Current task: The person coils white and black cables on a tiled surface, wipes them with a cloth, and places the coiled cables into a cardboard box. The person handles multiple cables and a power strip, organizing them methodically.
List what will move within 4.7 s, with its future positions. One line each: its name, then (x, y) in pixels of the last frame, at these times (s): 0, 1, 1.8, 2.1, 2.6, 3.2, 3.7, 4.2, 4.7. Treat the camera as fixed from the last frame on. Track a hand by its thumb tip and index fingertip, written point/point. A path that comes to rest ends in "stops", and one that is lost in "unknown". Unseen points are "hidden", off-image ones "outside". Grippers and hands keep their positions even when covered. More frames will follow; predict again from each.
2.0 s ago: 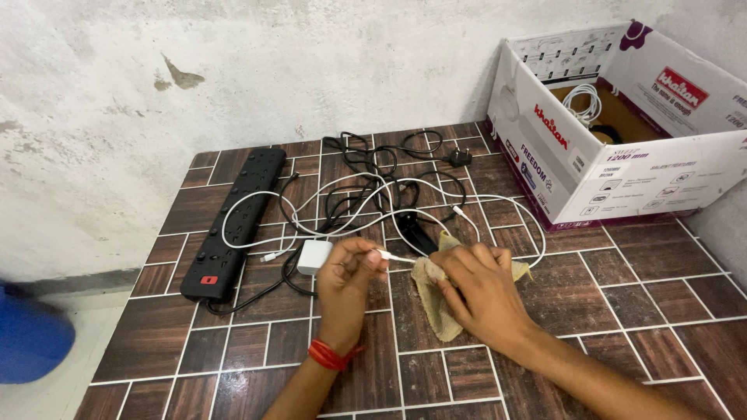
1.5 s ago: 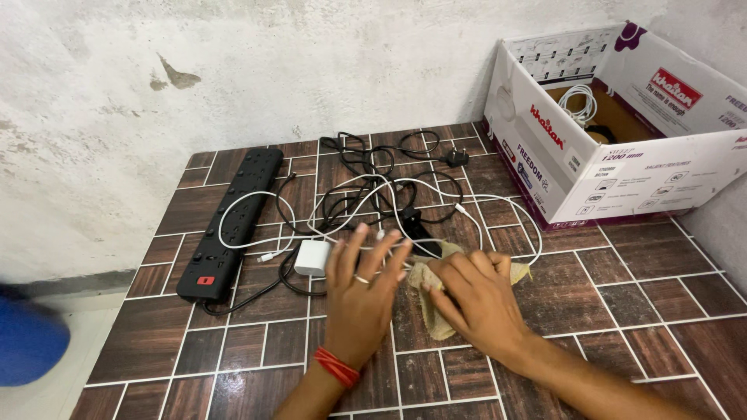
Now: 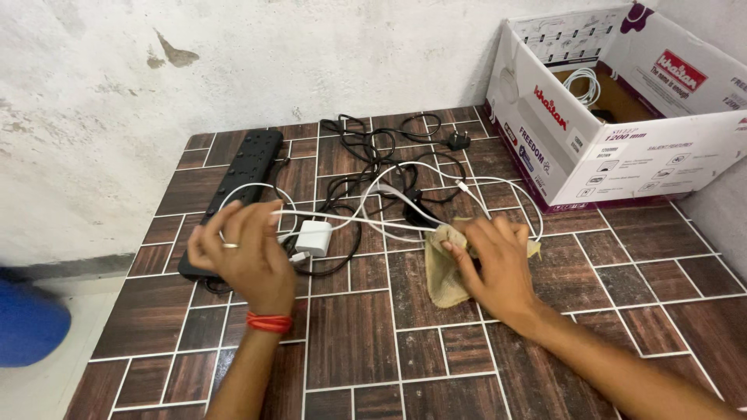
white charging cable: (391, 225) (384, 222) (419, 251) (406, 252) (382, 205) (416, 254) (397, 223) (375, 232) (428, 217)
beige wiping cloth: (453, 264) (452, 263) (450, 268) (449, 266) (461, 249) (454, 257) (471, 233) (472, 237) (476, 224)
left hand: (270, 212)/(279, 206) (295, 216)/(298, 210) (409, 263)/(415, 246) (386, 252)/(392, 245) (305, 238)/(314, 209) (398, 270)/(409, 250) (358, 242)/(369, 226) (450, 251)/(441, 208) (411, 230)/(412, 227)
right hand: (449, 245)/(453, 228) (448, 248)/(454, 231) (436, 274)/(432, 249) (440, 268)/(433, 245) (461, 240)/(461, 217) (448, 274)/(433, 251) (473, 226)/(469, 203) (460, 248)/(452, 214) (479, 224)/(471, 197)

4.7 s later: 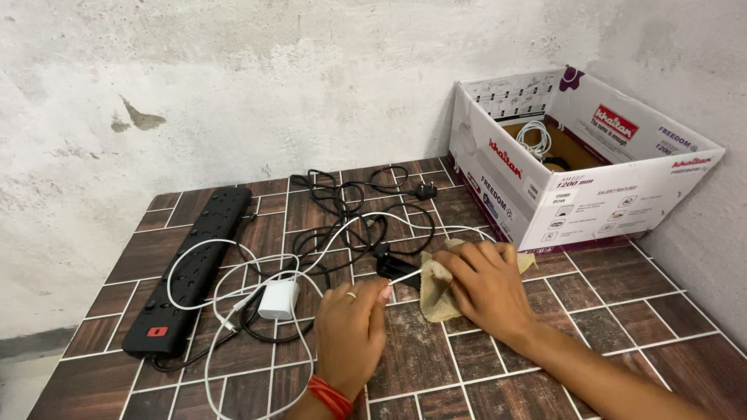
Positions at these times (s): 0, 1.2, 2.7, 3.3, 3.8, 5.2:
white charging cable: (399, 279) (399, 286) (332, 314) (402, 291) (403, 292) (406, 302)
beige wiping cloth: (447, 283) (438, 283) (432, 291) (440, 285) (436, 287) (444, 274)
left hand: (382, 295)/(383, 291) (382, 303)/(391, 285) (394, 314)/(399, 301) (387, 303)/(391, 296) (384, 305)/(392, 296) (383, 301)/(384, 297)
right hand: (450, 282)/(439, 256) (447, 284)/(435, 259) (425, 323)/(411, 288) (440, 285)/(436, 255) (433, 293)/(428, 265) (455, 277)/(443, 245)

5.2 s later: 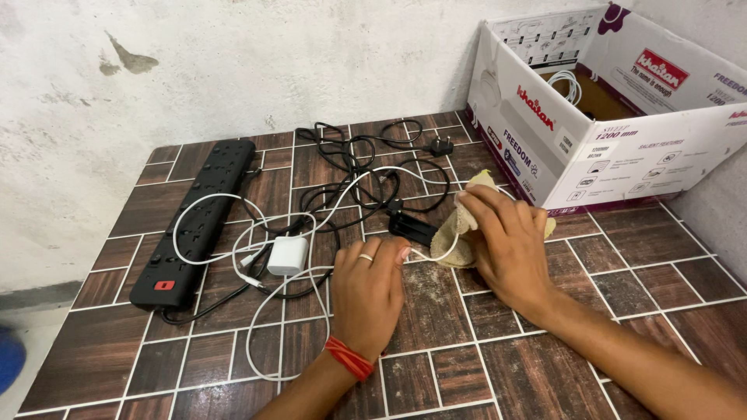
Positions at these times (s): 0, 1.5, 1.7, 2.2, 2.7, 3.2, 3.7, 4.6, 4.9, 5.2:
white charging cable: (423, 255) (421, 246) (416, 233) (412, 240) (424, 242) (421, 240) (427, 256) (416, 241) (428, 250) (427, 227)
beige wiping cloth: (465, 228) (456, 239) (462, 233) (456, 244) (455, 242) (462, 241) (452, 246) (448, 246) (455, 243) (471, 231)
left hand: (398, 254)/(399, 250) (401, 254)/(406, 244) (387, 246)/(390, 241) (396, 247)/(396, 243) (411, 254)/(410, 244) (407, 251)/(404, 248) (415, 261)/(419, 255) (404, 249)/(406, 238) (418, 260)/(421, 247) (398, 250)/(399, 241)
right hand: (476, 231)/(466, 196) (460, 252)/(446, 213) (464, 234)/(462, 198) (468, 240)/(473, 221) (458, 236)/(461, 210) (465, 235)/(482, 209) (448, 262)/(437, 224) (449, 251)/(443, 211) (454, 257)/(441, 224) (489, 204)/(488, 189)

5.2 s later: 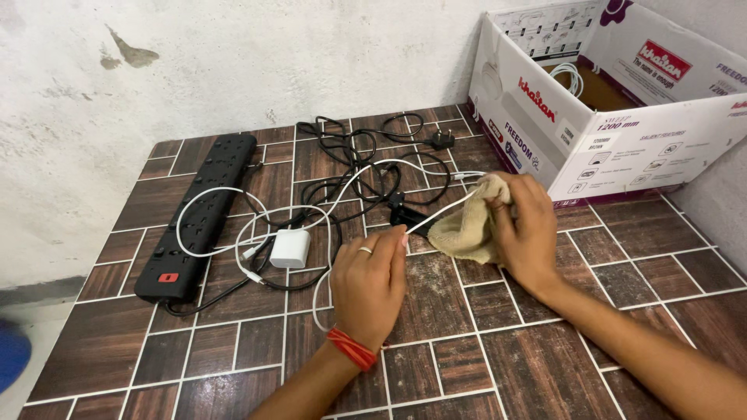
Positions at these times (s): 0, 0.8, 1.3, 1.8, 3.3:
white charging cable: (430, 219) (424, 229) (430, 249) (423, 212) (405, 243)
beige wiping cloth: (474, 223) (458, 236) (465, 224) (476, 225) (524, 228)
left hand: (401, 241)/(402, 232) (419, 256)/(422, 249) (418, 252)/(423, 249) (379, 232)/(384, 230) (461, 289)/(470, 276)
right hand: (492, 197)/(491, 182) (444, 263)/(423, 232) (457, 254)/(442, 220) (504, 203)/(493, 175) (454, 260)/(439, 237)

